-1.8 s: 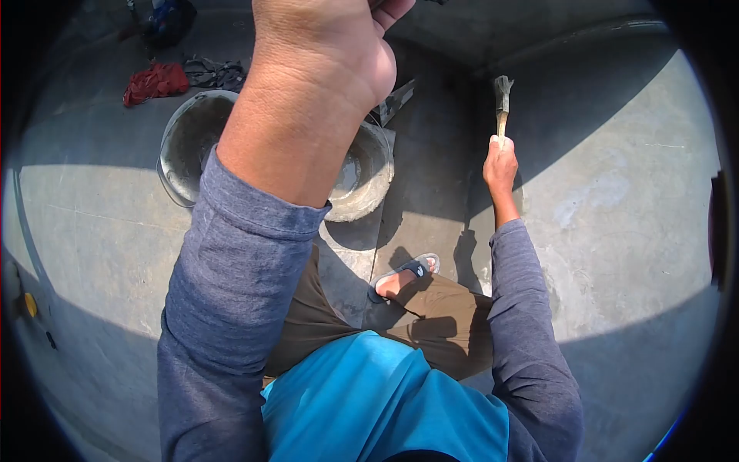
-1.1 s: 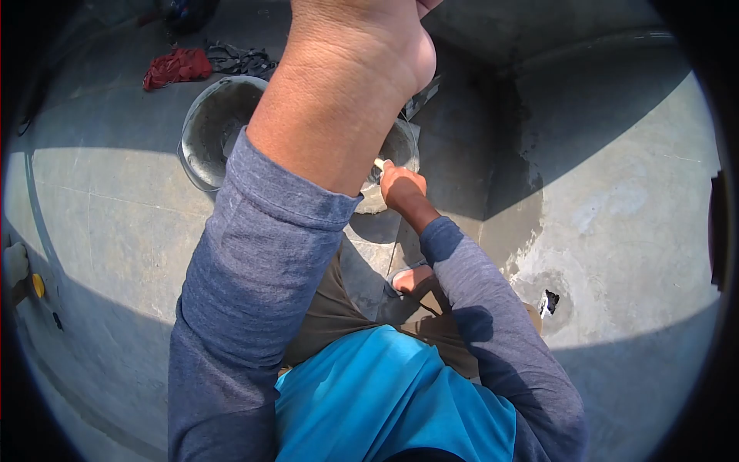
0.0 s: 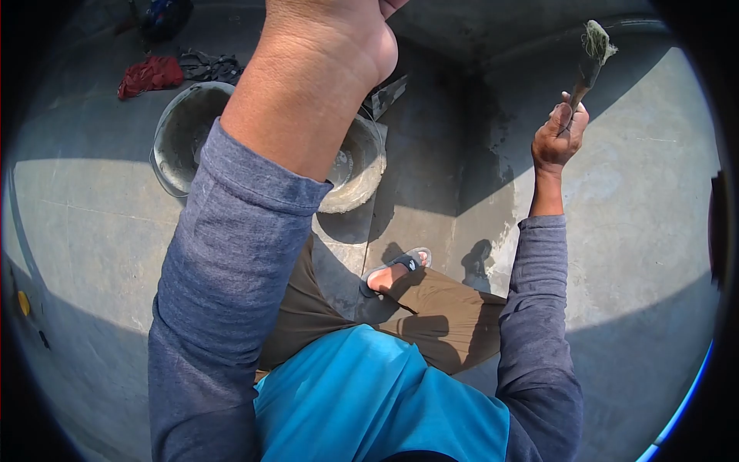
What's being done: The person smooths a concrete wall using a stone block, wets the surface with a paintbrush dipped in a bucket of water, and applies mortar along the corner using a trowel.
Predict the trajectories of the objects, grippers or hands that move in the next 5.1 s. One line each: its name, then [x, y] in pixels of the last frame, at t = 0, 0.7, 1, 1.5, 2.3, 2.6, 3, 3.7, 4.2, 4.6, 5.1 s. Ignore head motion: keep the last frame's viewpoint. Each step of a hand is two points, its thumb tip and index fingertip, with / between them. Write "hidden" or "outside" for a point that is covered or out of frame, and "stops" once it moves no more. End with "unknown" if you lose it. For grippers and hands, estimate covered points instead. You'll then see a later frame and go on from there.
wooden-handled paintbrush: [584, 79] [357, 152] [337, 173] [498, 102] [528, 139] [574, 119] [512, 139] [346, 169] [515, 80] [574, 98] [549, 114]
right hand: [561, 100]/[560, 96] [376, 165]/[379, 155] [349, 177]/[350, 174] [490, 134]/[495, 121] [517, 151]/[517, 154] [549, 142]/[547, 142] [498, 160]/[497, 161] [359, 176]/[366, 172] [512, 112]/[514, 110] [560, 121]/[555, 117] [537, 133]/[533, 136]

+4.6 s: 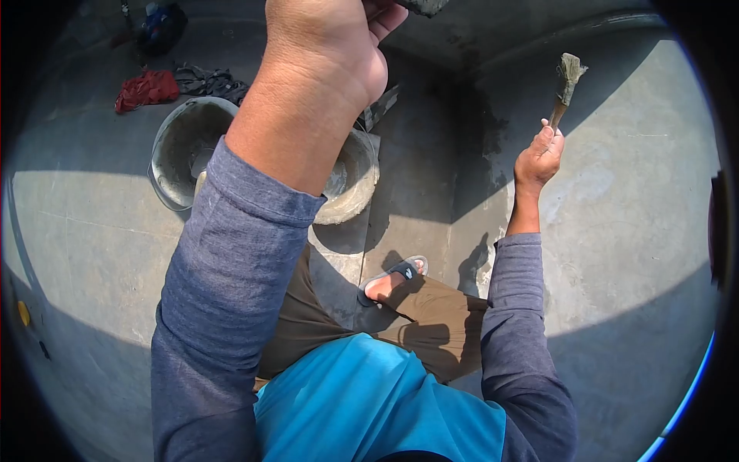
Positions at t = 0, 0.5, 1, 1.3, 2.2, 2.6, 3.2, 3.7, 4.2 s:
gray stone smoothing block: [420, 6] outside outside outside [330, 1] [370, 7] [365, 4] stops
wooden-handled paintbrush: [561, 100] [537, 118] [493, 142] [343, 184] [346, 209] stops
right hand: [548, 124]/[544, 120] [527, 137]/[523, 140] [483, 166]/[479, 167] [361, 207]/[368, 202] [451, 277]/[454, 254] [458, 278]/[464, 260] stops

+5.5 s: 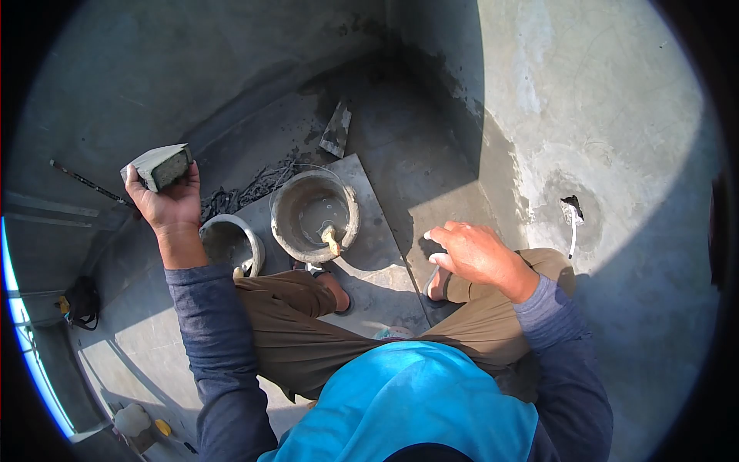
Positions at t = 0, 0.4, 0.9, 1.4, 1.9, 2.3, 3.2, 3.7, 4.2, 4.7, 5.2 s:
gray stone smoothing block: [159, 166] [156, 169] [159, 168] [154, 167] [155, 168] [152, 169] [156, 169] [156, 169] [157, 168] [159, 168] [145, 180]
left hand: [129, 164]/[151, 147] [126, 168]/[149, 152] [128, 174]/[149, 153] [125, 185]/[150, 152] [128, 183]/[154, 149] [124, 187]/[151, 152] [126, 178]/[150, 152] [128, 175]/[150, 152] [127, 174]/[148, 152] [127, 178]/[151, 152] [114, 191]/[136, 159]
right hand: [437, 256]/[436, 235] [437, 256]/[436, 233] [436, 256]/[434, 234] [435, 256]/[434, 235] [435, 257]/[435, 235] [436, 257]/[433, 235] [436, 256]/[442, 253] [436, 258]/[450, 257] [440, 256]/[439, 244] [432, 255]/[431, 240] [400, 251]/[411, 243]

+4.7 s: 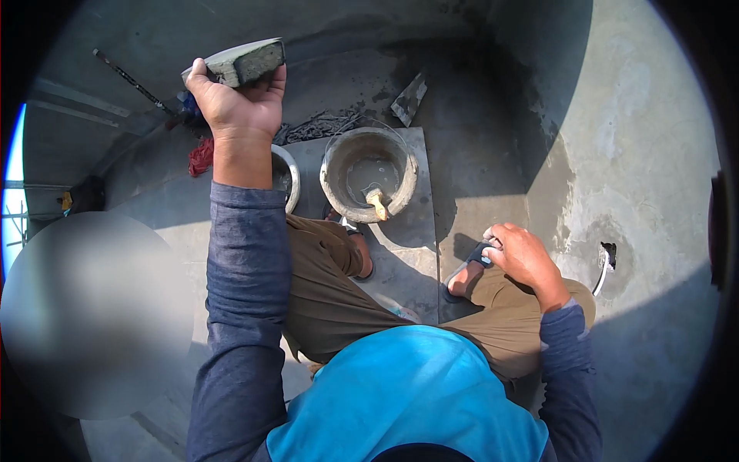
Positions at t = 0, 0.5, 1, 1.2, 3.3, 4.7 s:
gray stone smoothing block: [240, 64] [219, 70] [275, 53] [343, 29] [151, 95] [122, 122]
metal mortar trowel: [274, 204] [274, 204] [274, 204] [274, 204] [281, 195] outside
left hand: [199, 61]/[235, 44] [177, 70]/[214, 46] [234, 43]/[287, 34] [311, 14]/[348, 31] [103, 114]/[172, 65] [94, 135]/[113, 100]
right hand: [490, 251]/[491, 236] [456, 237]/[467, 232] [370, 210]/[376, 199] [362, 210]/[368, 199] [264, 156]/[260, 146] [471, 61]/[478, 62]

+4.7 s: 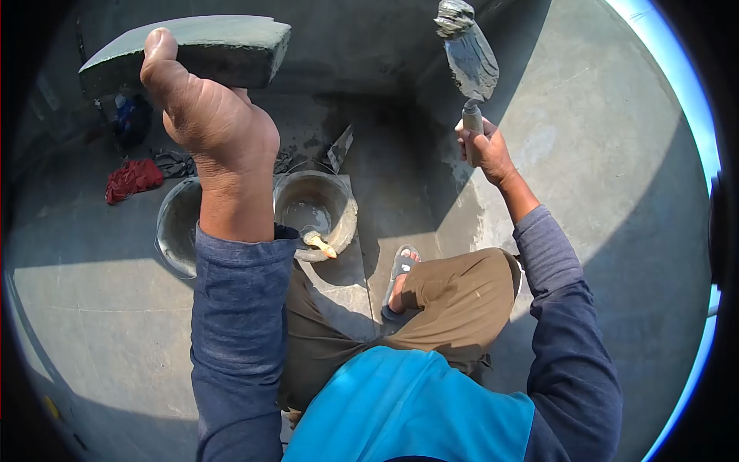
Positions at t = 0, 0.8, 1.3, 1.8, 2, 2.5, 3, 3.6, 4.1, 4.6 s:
gray stone smoothing block: [191, 52] [218, 101] [221, 102] [220, 102] [206, 110] [201, 114] [196, 116] [203, 115] [195, 117] [190, 117]
metal mortar trowel: [470, 81] [428, 170] [430, 168] [431, 179] [429, 173] [439, 189] [443, 159] [429, 178] [427, 168] [427, 157]
left hand: [168, 33]/[175, 20] [223, 79]/[209, 86] [224, 83]/[213, 88] [223, 86]/[216, 92] [207, 94]/[202, 100] [202, 96]/[195, 103] [197, 99]/[191, 105] [206, 96]/[196, 106] [197, 100]/[190, 109] [190, 101]/[185, 109]
right hand: [459, 128]/[457, 128] [419, 185]/[421, 190] [424, 173]/[423, 178] [424, 186]/[422, 190] [423, 178]/[420, 183] [428, 193]/[427, 199] [430, 167]/[430, 169] [421, 184]/[420, 188] [419, 174]/[419, 179] [419, 164]/[420, 167]

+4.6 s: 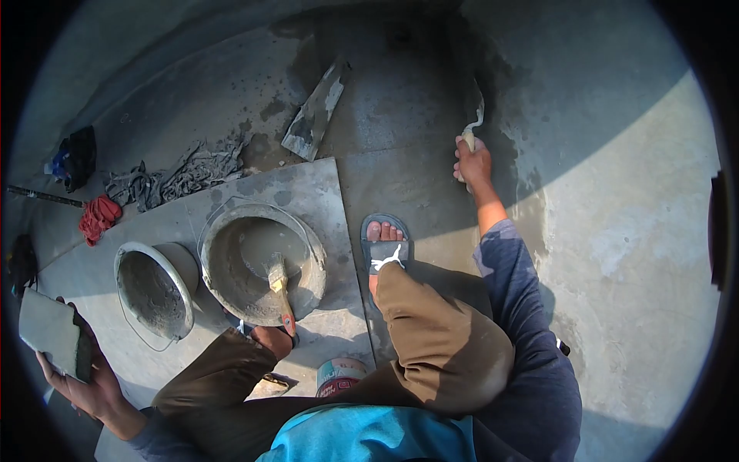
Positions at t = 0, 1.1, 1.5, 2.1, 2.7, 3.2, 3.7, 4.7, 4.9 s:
metal mortar trowel: [476, 121] [481, 135] [502, 172] [503, 162] [495, 149] [474, 152] [490, 135] [485, 100] [501, 118]
right hand: [458, 134]/[461, 136] [464, 153]/[467, 150] [480, 187]/[484, 182] [479, 175]/[485, 172] [474, 164]/[485, 158] [457, 171]/[470, 162] [465, 153]/[480, 145] [466, 117]/[479, 110] [478, 135]/[491, 126]

